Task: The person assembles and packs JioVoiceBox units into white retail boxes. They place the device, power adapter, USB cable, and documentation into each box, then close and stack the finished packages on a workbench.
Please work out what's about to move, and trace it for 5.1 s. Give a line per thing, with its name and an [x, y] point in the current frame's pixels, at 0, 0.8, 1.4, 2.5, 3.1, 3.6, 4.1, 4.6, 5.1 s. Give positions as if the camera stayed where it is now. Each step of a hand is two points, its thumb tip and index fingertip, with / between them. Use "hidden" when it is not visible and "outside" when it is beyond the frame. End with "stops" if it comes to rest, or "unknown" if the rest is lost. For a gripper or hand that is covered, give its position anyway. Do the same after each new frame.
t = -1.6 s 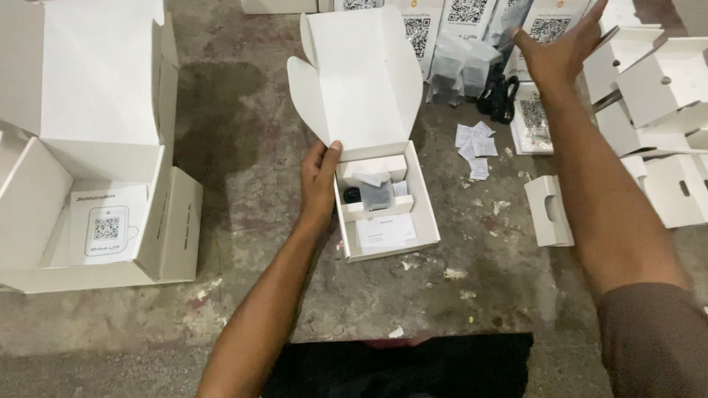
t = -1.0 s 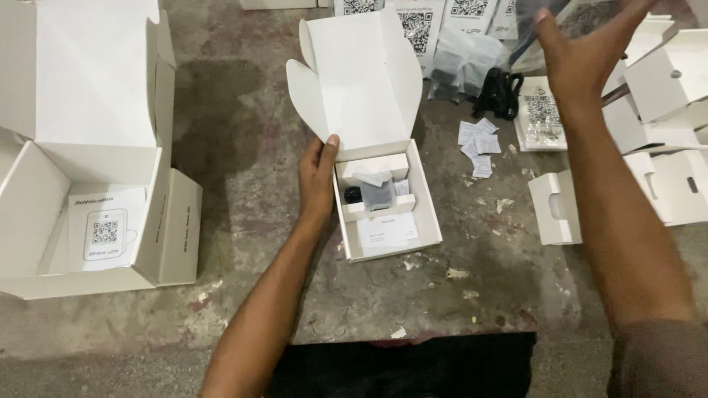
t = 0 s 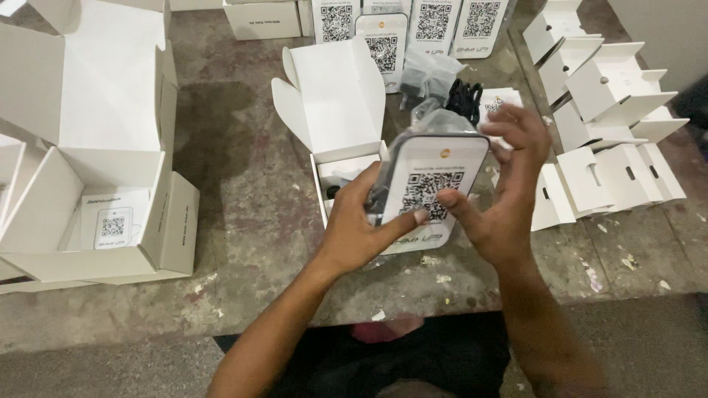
white JioVoiceBox retail box: [345, 155] [345, 155] [345, 155] [345, 155] [347, 166] [359, 160] [362, 162] stops
plastic-wrapped QR speaker device: [429, 188] [367, 176] [360, 194] stops
left hand: [424, 218]/[408, 170] [349, 171]/[332, 143] [351, 193]/[319, 159] [358, 219]/[347, 167] [355, 226]/[348, 175] [354, 254]/[357, 195] [354, 228]/[355, 197] [324, 186]/[304, 154] [335, 151]/[332, 135]
right hand: [433, 194]/[505, 119] [388, 153]/[395, 112] [379, 173]/[376, 144] [360, 215]/[359, 195] [361, 224]/[361, 203] [362, 236]/[362, 201] [374, 226]/[363, 202] [490, 129]/[512, 106] [511, 131]/[544, 116]

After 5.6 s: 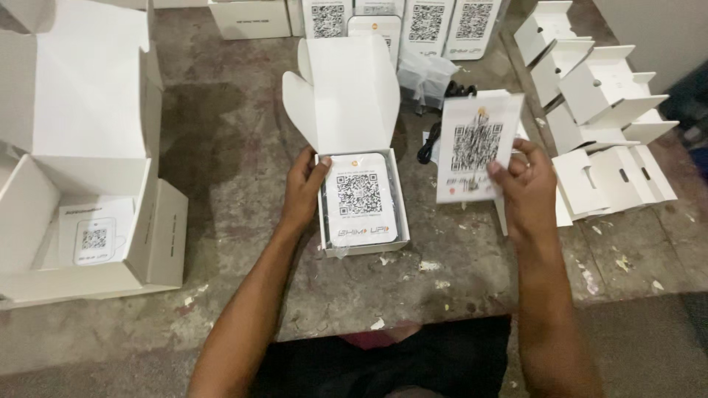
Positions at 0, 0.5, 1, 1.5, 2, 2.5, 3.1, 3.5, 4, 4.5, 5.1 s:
white JioVoiceBox retail box: [358, 171] [353, 167] [355, 169] [355, 167] [356, 165] [360, 166] [364, 175] [364, 182] [377, 203] [371, 217] [373, 218]
BHIM UPI QR card: [478, 148] [398, 221] [356, 197] [355, 197] [358, 193] [361, 198] [361, 198] [361, 198] hidden hidden hidden
left hand: [327, 159]/[330, 147] [324, 159]/[328, 144] [331, 168]/[328, 144] [330, 170]/[329, 143] [329, 168]/[328, 142] [285, 151]/[319, 135] [295, 188]/[315, 153] [313, 194]/[308, 150] [327, 223]/[319, 160] [336, 260]/[325, 174] [350, 262]/[324, 183]
right hand: [493, 162]/[508, 138] [422, 237]/[421, 209] [366, 217]/[369, 186] [345, 228]/[339, 191] [374, 187]/[375, 160] [406, 109]/[391, 114] [409, 187]/[405, 132] [402, 197]/[400, 143] [403, 220]/[396, 152] [413, 248]/[397, 170] [407, 254]/[398, 170]

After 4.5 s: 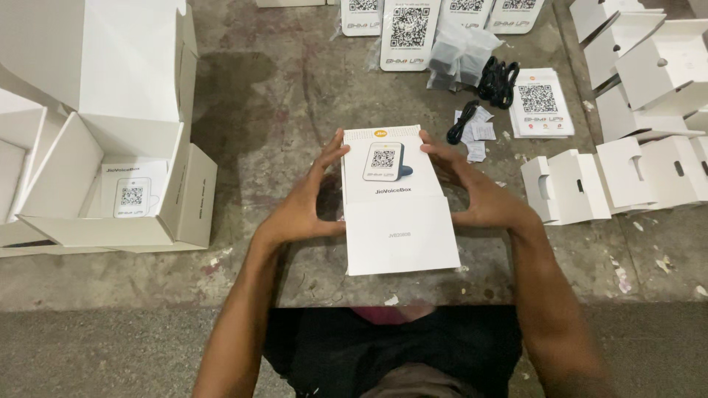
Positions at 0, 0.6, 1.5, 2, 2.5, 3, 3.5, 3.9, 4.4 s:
white JioVoiceBox retail box: [393, 193] [395, 195] [394, 132] [386, 122] [388, 119] [390, 112] [394, 110] [391, 113] [396, 121]
left hand: [353, 234]/[348, 146] [368, 237]/[346, 155] [368, 128]/[339, 84] [346, 113]/[337, 67] [339, 125]/[329, 63] [340, 111]/[332, 65] [346, 119]/[336, 71] [343, 125]/[335, 76] [341, 134]/[339, 80]
right hand: [433, 228]/[422, 146] [426, 233]/[424, 147] [430, 146]/[437, 100] [425, 142]/[439, 86] [426, 136]/[439, 84] [430, 138]/[436, 82] [443, 144]/[444, 85] [444, 147]/[445, 87] [429, 157]/[452, 90]

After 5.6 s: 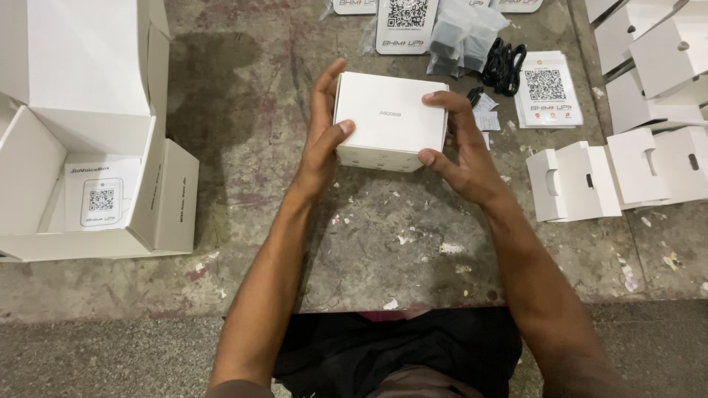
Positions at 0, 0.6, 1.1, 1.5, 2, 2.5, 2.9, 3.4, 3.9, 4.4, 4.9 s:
white JioVoiceBox retail box: [392, 122] [394, 141] [391, 116] [393, 117] [409, 115] [417, 136] [382, 134] [425, 128] [408, 138] [398, 132] [410, 127]
left hand: [352, 130]/[338, 65] [368, 147]/[356, 103] [366, 138]/[350, 95] [371, 143]/[331, 73] [385, 169]/[346, 78] [391, 165]/[359, 89] [418, 185]/[370, 99] [393, 215]/[379, 103] [395, 185]/[361, 99] [396, 165]/[339, 86] [385, 163]/[349, 90]
right hand: [421, 158]/[431, 103] [403, 167]/[440, 81] [397, 192]/[439, 129] [421, 161]/[431, 105] [417, 180]/[444, 101] [417, 162]/[457, 94] [382, 174]/[431, 133] [393, 182]/[438, 108] [411, 167]/[468, 96] [410, 160]/[458, 95] [415, 163]/[516, 79]

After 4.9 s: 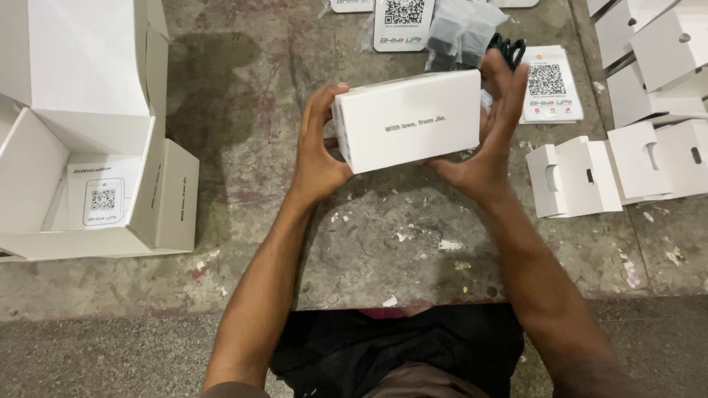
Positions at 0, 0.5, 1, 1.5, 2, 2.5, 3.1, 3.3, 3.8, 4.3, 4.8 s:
white JioVoiceBox retail box: [407, 122] [403, 119] [414, 116] [410, 119] [400, 103] [423, 99] [424, 113] [421, 109] [379, 125] [379, 127] [391, 114]
left hand: [383, 158]/[345, 85] [381, 160]/[342, 86] [384, 150]/[339, 80] [393, 157]/[359, 94] [388, 155]/[329, 87] [383, 149]/[356, 109] [377, 142]/[361, 95] [371, 141]/[359, 93] [362, 157]/[342, 99] [319, 114]/[345, 102] [368, 136]/[330, 81]
right hand: [413, 157]/[511, 70] [415, 157]/[499, 65] [407, 155]/[434, 101] [404, 152]/[455, 104] [421, 142]/[486, 60] [457, 125]/[478, 68] [471, 116]/[467, 68] [454, 140]/[482, 67] [382, 195]/[399, 142] [414, 147]/[415, 111] [423, 144]/[430, 94]

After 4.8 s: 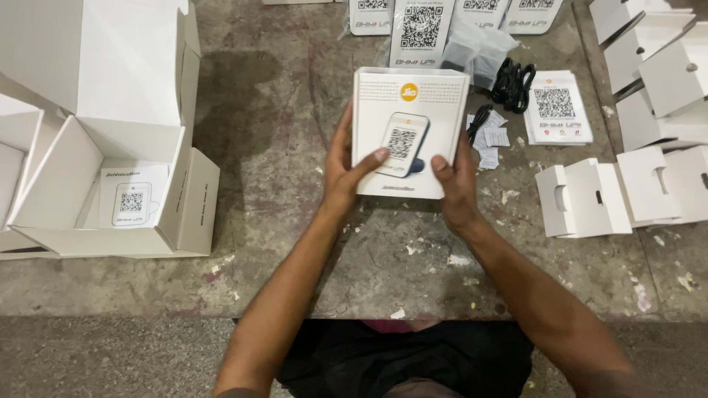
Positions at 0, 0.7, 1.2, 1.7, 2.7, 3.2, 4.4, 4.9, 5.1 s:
white JioVoiceBox retail box: [407, 133] [276, 39] [277, 20] stops
white JioVoiceBox retail box: [111, 158] [111, 158] [111, 158] [111, 158] [271, 122] [401, 143] [403, 149] stops
folded white cardboard insert: [583, 198] [583, 198] [583, 198] [583, 198] [583, 198] [583, 198] [579, 193] [597, 198] [510, 236]
left hand: [384, 152]/[350, 100] [265, 33]/[226, 14] [306, 45]/[270, 12] [336, 91]/[298, 35] [321, 211]/[306, 204] [427, 206]/[395, 164] [365, 125]/[377, 133] [364, 125]/[372, 139] [363, 126]/[369, 142]
right hand: [436, 161]/[444, 115] [382, 183]/[396, 133] [375, 193]/[385, 141] [377, 190]/[386, 140] [400, 175]/[411, 126] [431, 144]/[445, 107] [603, 196]/[622, 196] [605, 196]/[609, 174] [521, 216]/[517, 194]

